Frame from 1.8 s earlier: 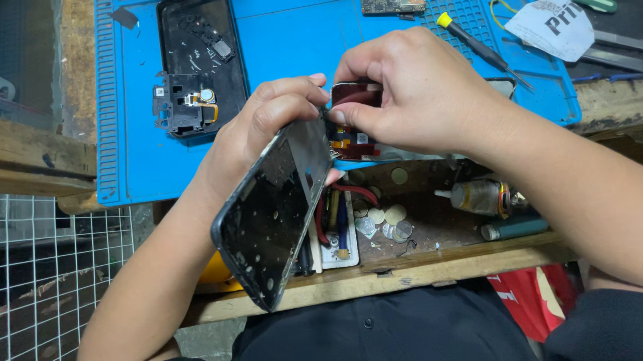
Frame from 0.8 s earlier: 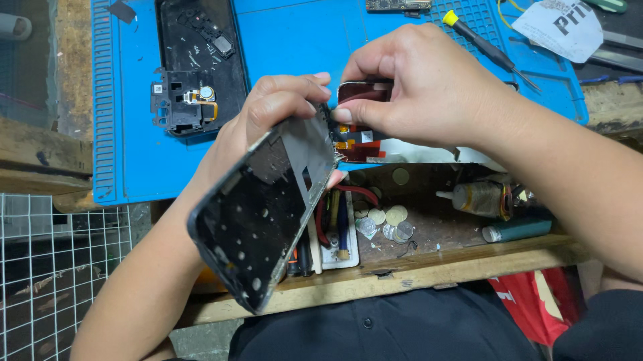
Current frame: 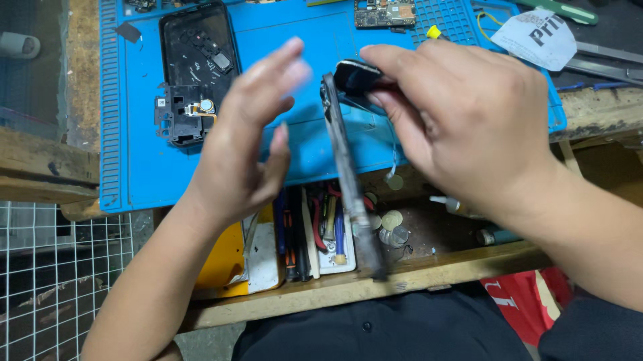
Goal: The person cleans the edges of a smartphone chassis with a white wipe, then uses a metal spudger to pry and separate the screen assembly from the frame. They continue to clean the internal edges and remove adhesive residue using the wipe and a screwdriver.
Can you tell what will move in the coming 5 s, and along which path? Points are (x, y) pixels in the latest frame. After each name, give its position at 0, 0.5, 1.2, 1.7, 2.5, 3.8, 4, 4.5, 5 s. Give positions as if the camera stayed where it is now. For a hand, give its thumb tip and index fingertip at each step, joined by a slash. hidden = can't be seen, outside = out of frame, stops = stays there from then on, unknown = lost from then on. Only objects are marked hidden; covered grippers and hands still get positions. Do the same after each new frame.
grey and black phone chassis: (350, 180) (316, 188) (323, 226) (321, 239) (311, 219) (328, 244) (334, 247) (329, 254) (344, 157)
phone screen assembly with flex cable: (362, 85) (369, 174) (368, 228) (365, 238) (377, 224) (321, 74) (206, 74) (113, 109) (113, 94)
left hand: (290, 132)/(296, 69) (364, 236)/(327, 101) (346, 277)/(340, 170) (352, 284)/(326, 190) (336, 268)/(308, 172) (314, 245)/(335, 162) (323, 253)/(349, 169) (311, 252)/(339, 169) (302, 74)/(334, 42)
right hand: (382, 100)/(377, 61) (372, 208)/(352, 171) (372, 267)/(353, 174) (365, 272)/(346, 190) (374, 260)/(364, 170) (317, 26)/(278, 19) (209, 47)/(190, 39) (114, 67)/(97, 56) unknown

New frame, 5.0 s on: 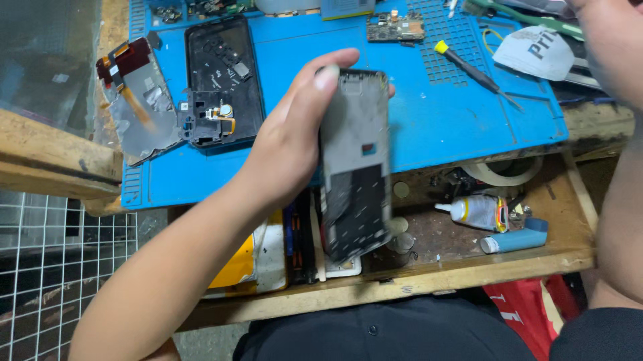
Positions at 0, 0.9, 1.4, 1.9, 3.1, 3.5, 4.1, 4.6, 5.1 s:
grey and black phone chassis: (357, 162) (393, 186) (386, 149) (367, 144) (370, 145) (372, 145) (371, 147) stops
white wipe with black print: (535, 52) (535, 52) (535, 52) (535, 52) (550, 37) (543, 47) stops
left hand: (323, 85)/(350, 58) (375, 232)/(398, 218) (376, 221)/(397, 189) (385, 233)/(371, 153) (376, 226)/(355, 146) (377, 224)/(357, 147) (378, 226)/(358, 147) (371, 225)/(351, 149) (370, 227)/(354, 153)

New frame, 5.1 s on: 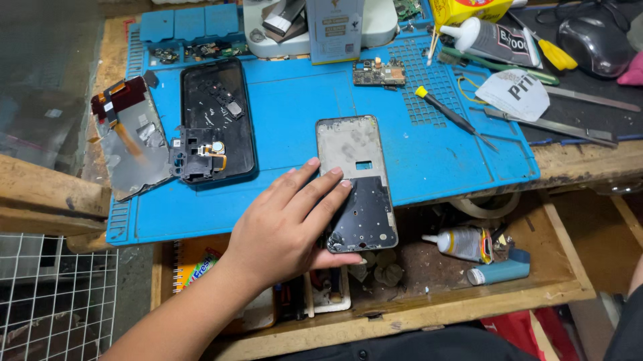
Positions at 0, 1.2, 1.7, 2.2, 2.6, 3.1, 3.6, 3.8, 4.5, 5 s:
grey and black phone chassis: (356, 182) (352, 165) (358, 170) stops
black rotary glue remover tool with metal rod: hidden (458, 152) (473, 182) (476, 176) (460, 177) (454, 165) (454, 169) (458, 153) (450, 164) (454, 163)
left hand: (359, 257)/(343, 185) (357, 250)/(348, 194) (329, 231)/(362, 206) (360, 245)/(360, 198) (355, 244)/(359, 199) (357, 243)/(359, 201) (356, 242)/(359, 201) (355, 242)/(360, 201) (337, 231)/(358, 201) (336, 232)/(359, 202)
right hand: (576, 63)/(590, 53) (447, 166)/(429, 112) (483, 188)/(450, 112) (472, 199)/(458, 138) (464, 198)/(449, 150) (454, 184)/(442, 141) (452, 181)/(442, 139) (455, 169)/(445, 126) (448, 179)/(436, 141) (450, 179)/(439, 141)

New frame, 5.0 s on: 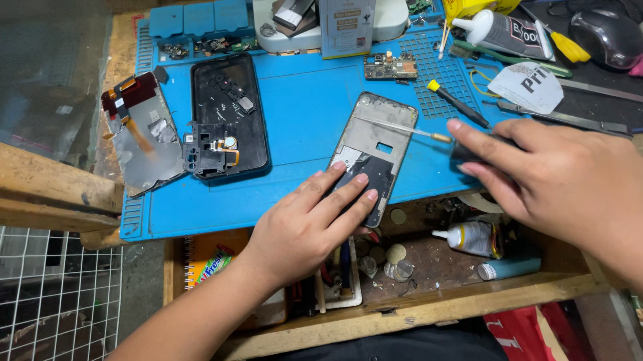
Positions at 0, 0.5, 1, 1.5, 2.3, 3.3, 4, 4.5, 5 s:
grey and black phone chassis: (372, 157) (372, 157) (370, 155) (369, 155) (371, 152) (371, 151) (369, 158) (363, 141) (344, 130)
black rotary glue remover tool with metal rod: (466, 152) (476, 156) (477, 183) (469, 186) (469, 186) (470, 176) (488, 212) (480, 218) (471, 221)
left hand: (347, 223)/(370, 192) (349, 220)/(373, 192) (374, 228)/(370, 197) (372, 232)/(370, 200) (369, 231)/(371, 199) (359, 220)/(370, 197) (375, 246)/(313, 134) (352, 205)/(309, 124) (346, 208)/(313, 133)
right hand: (462, 169)/(451, 130) (465, 173)/(459, 126) (462, 208)/(437, 167) (454, 206)/(429, 169) (451, 204)/(432, 164) (466, 194)/(453, 145) (509, 199)/(468, 164) (503, 209)/(458, 175) (475, 230)/(472, 169)

